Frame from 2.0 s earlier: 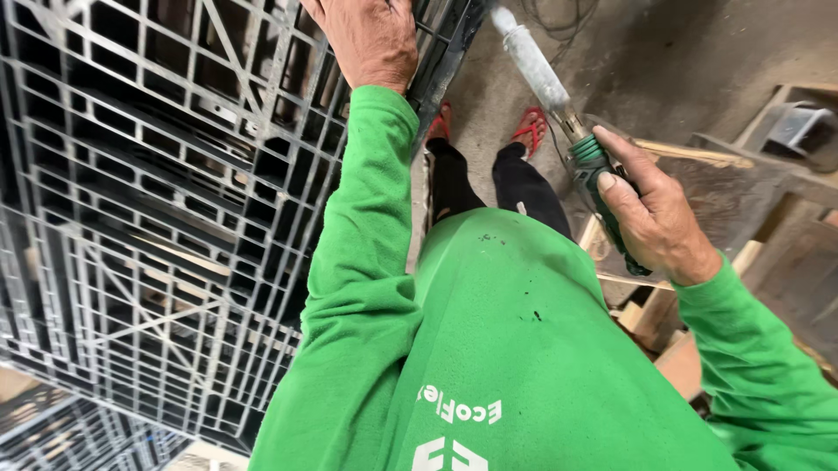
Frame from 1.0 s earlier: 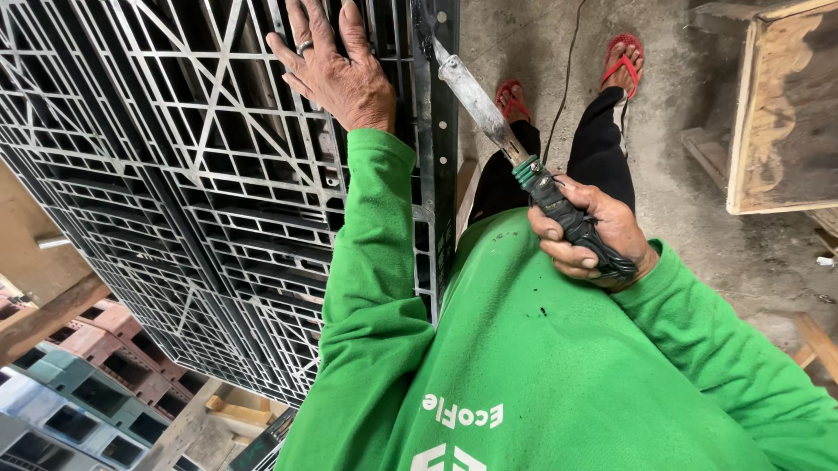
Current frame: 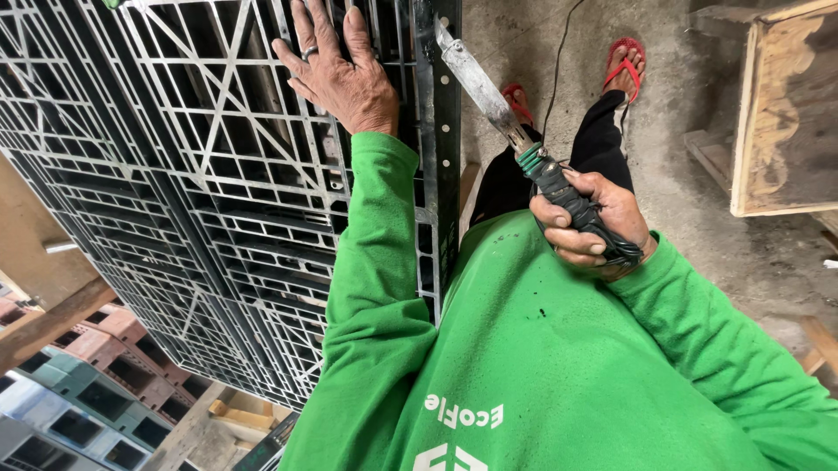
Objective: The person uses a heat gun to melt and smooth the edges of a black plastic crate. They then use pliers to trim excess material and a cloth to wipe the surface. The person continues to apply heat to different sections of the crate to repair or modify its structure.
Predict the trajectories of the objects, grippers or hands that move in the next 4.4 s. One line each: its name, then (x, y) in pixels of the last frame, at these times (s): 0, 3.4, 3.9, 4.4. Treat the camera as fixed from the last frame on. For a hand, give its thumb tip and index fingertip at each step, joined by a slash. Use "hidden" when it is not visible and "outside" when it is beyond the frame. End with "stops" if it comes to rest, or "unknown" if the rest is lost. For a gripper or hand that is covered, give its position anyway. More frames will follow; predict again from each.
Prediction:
green-handled heating iron: (525, 149) (529, 122) (533, 174) (554, 117)
green cloth rag: (113, 3) hidden hidden (192, 58)
left hand: (358, 21)/outside (360, 28)/(331, 11) unknown
right hand: (575, 173)/(568, 211) (557, 175)/(552, 121) (548, 220)/(553, 167) (564, 178)/(584, 118)

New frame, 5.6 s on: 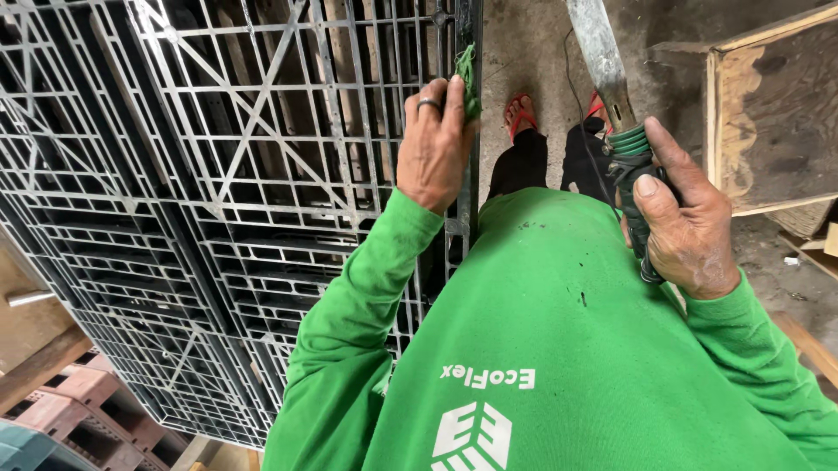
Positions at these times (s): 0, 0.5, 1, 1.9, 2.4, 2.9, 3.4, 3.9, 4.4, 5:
green-handled heating iron: (625, 128) (622, 129) (583, 128) (547, 145) (503, 129) (514, 124) (543, 87) (542, 98) (506, 110) (510, 107)
green cloth rag: (466, 81) (487, 23) (475, 92) (451, 221) (451, 138) (451, 151) (330, 131) stops
left hand: (468, 114)/(454, 79) (454, 37)/(465, 17) unknown
right hand: (640, 184)/(648, 126) (630, 182)/(642, 120) (598, 182)/(603, 125) (580, 192)/(568, 137) (542, 162)/(516, 111) (552, 152)/(526, 106) (577, 131)/(560, 77) (589, 106)/(545, 109) (557, 115)/(501, 131) (563, 115)/(505, 128)

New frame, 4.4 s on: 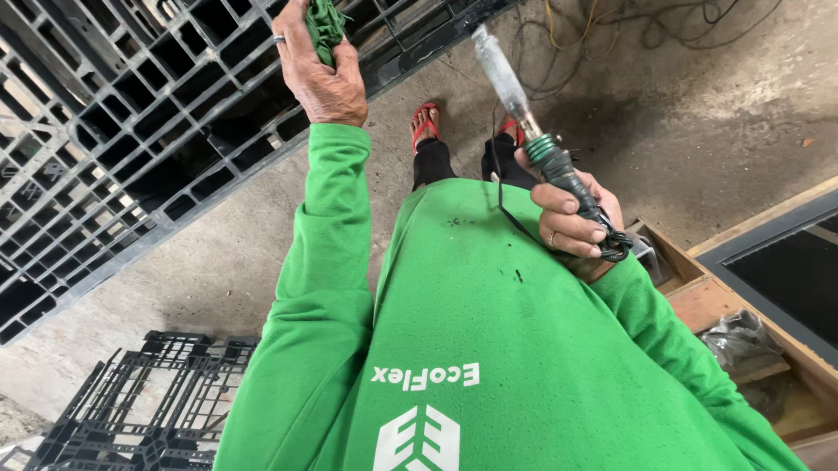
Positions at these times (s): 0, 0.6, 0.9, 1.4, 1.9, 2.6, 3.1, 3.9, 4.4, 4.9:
green-handled heating iron: (536, 139) (537, 138) (561, 153) (553, 154) (557, 147) (553, 153) (574, 137) (548, 156) (560, 142) (539, 149)
green cloth rag: (325, 26) (328, 29) (332, 31) (337, 34) (337, 38) (340, 38) (339, 38) (340, 39) (340, 39) (335, 34)
left hand: (335, 43)/outside (338, 48)/outside (342, 47)/(313, 2) (347, 49)/(318, 4) (347, 53)/(316, 7) (348, 60)/(317, 8) (347, 65)/(318, 6) (348, 65)/(320, 6) (347, 67)/(320, 8) (340, 61)/outside
right hand: (572, 170)/(521, 153) (573, 172)/(523, 152) (585, 190)/(563, 156) (566, 192)/(571, 147) (567, 188)/(576, 137) (568, 190)/(576, 138) (578, 184)/(591, 132) (565, 196)/(569, 147) (570, 187)/(580, 134) (560, 185)/(565, 130)

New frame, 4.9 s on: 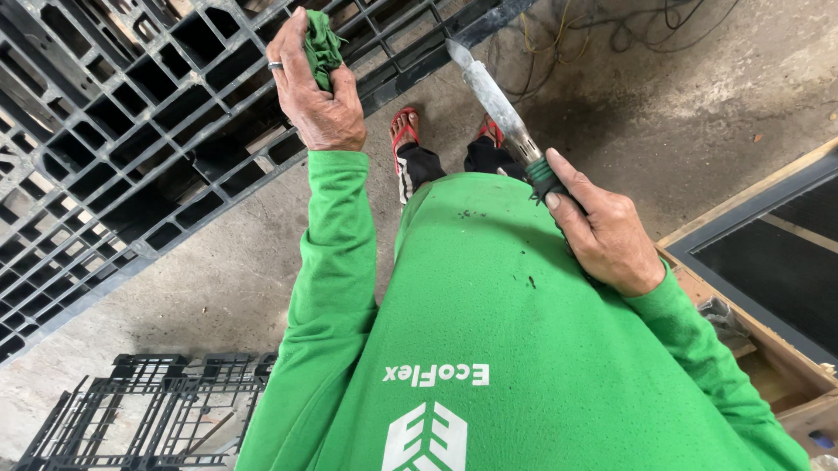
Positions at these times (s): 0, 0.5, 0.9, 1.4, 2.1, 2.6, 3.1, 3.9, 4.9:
green-handled heating iron: (534, 161) (545, 144) (569, 136) (564, 130) (592, 88) (548, 99) (548, 120) (571, 97) (644, 97)
green cloth rag: (322, 47) (321, 44) (328, 40) (336, 38) (353, 32) (352, 34) (355, 37) (348, 33) (446, 22)
left hand: (327, 74)/(300, 14) (328, 71)/(299, 15) (333, 68)/(305, 4) (345, 55)/outside (367, 47)/outside (365, 49)/outside (364, 51)/outside (360, 46)/outside (449, 34)/outside
right hand: (556, 195)/(559, 142) (554, 191)/(562, 140) (573, 182)/(585, 132) (570, 174)/(581, 123) (598, 130)/(601, 79) (576, 132)/(564, 164) (562, 159)/(553, 117) (573, 142)/(590, 86) (643, 149)/(665, 97)

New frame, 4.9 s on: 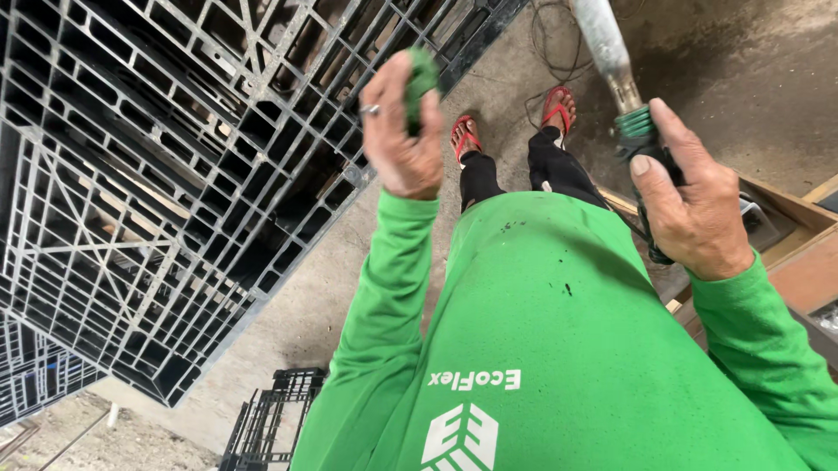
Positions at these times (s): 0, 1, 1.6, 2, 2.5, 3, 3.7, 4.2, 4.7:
green-handled heating iron: (631, 111) (674, 104) (676, 100) (648, 113) (608, 125) (601, 115) (641, 67) (642, 73) (654, 59)
green cloth rag: (420, 86) (474, 8) outside (464, 44) (469, 43) (471, 41) stops
left hand: (428, 92)/(403, 63) (466, 52)/(472, 12) (500, 32)/outside (465, 75)/(464, 54) (470, 82)/(466, 53) (470, 83)/(470, 53) (477, 82)/(470, 50) stops
right hand: (639, 164)/(656, 106) (682, 156)/(705, 98) (683, 155)/(707, 97) (662, 159)/(675, 100) (626, 168)/(628, 113) (616, 161)/(621, 103) (654, 116)/(662, 58) (658, 116)/(664, 57) (669, 103)/(677, 38)

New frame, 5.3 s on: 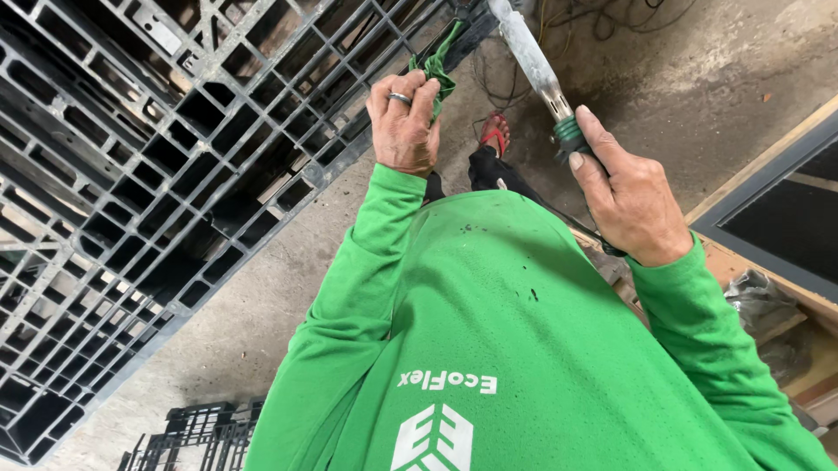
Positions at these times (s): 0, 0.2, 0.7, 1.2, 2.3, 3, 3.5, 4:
green-handled heating iron: (564, 120) (577, 118) (608, 115) (611, 111) (611, 96) (574, 143) (558, 182) (523, 201)
green cloth rag: (436, 71) (438, 71) (449, 70) (445, 82) (420, 42) (431, 48) (390, 193) (373, 235)
left hand: (436, 119)/(435, 84) (438, 119)/(438, 85) (449, 116)/(447, 86) (464, 107)/(440, 65) (441, 21)/(427, 23) (450, 97)/(449, 74) (393, 198)/(384, 180) (354, 215)/(362, 213)
right hand: (577, 163)/(584, 110) (586, 158)/(594, 105) (622, 154)/(628, 99) (627, 155)/(628, 102) (634, 131)/(629, 82) (581, 186)/(576, 155) (565, 224)/(551, 180) (524, 250)/(516, 207)

